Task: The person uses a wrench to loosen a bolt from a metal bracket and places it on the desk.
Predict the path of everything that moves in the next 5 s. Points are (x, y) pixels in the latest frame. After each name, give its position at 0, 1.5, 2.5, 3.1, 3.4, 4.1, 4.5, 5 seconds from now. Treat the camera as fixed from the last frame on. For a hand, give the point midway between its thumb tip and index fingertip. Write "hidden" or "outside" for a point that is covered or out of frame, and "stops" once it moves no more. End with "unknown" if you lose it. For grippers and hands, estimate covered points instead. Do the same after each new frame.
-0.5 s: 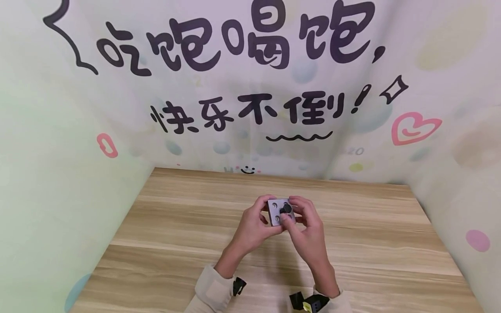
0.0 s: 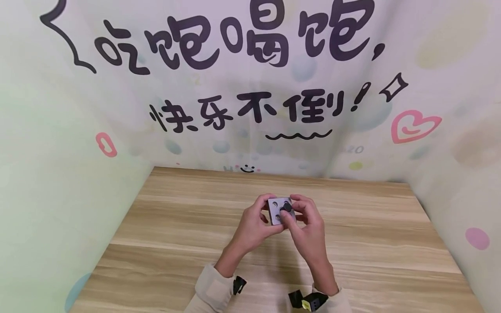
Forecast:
square metal bracket with holes: (280, 211) (280, 211) (280, 211) (279, 211) (279, 211) (279, 211) (278, 210) (270, 220)
left hand: (281, 211) (281, 211) (281, 212) (281, 212) (281, 211) (280, 211) (279, 211) (271, 219)

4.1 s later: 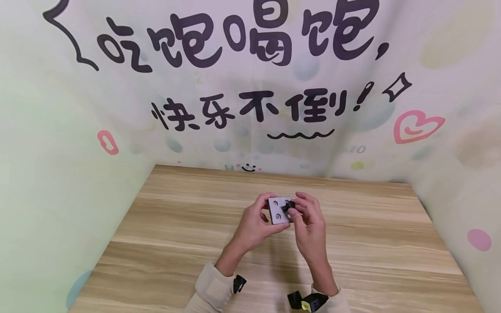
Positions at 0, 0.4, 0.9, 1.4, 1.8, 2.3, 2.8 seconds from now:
square metal bracket with holes: (280, 210) (279, 209) (271, 219) (265, 228) (261, 231) stops
black bolt: (288, 206) (293, 207) (294, 213) (286, 227) (283, 229) stops
left hand: (281, 210) (280, 211) (272, 218) (266, 226) (262, 229) (257, 232) (256, 233)
right hand: (289, 205) (294, 205) (294, 212) (284, 226) (282, 228) stops

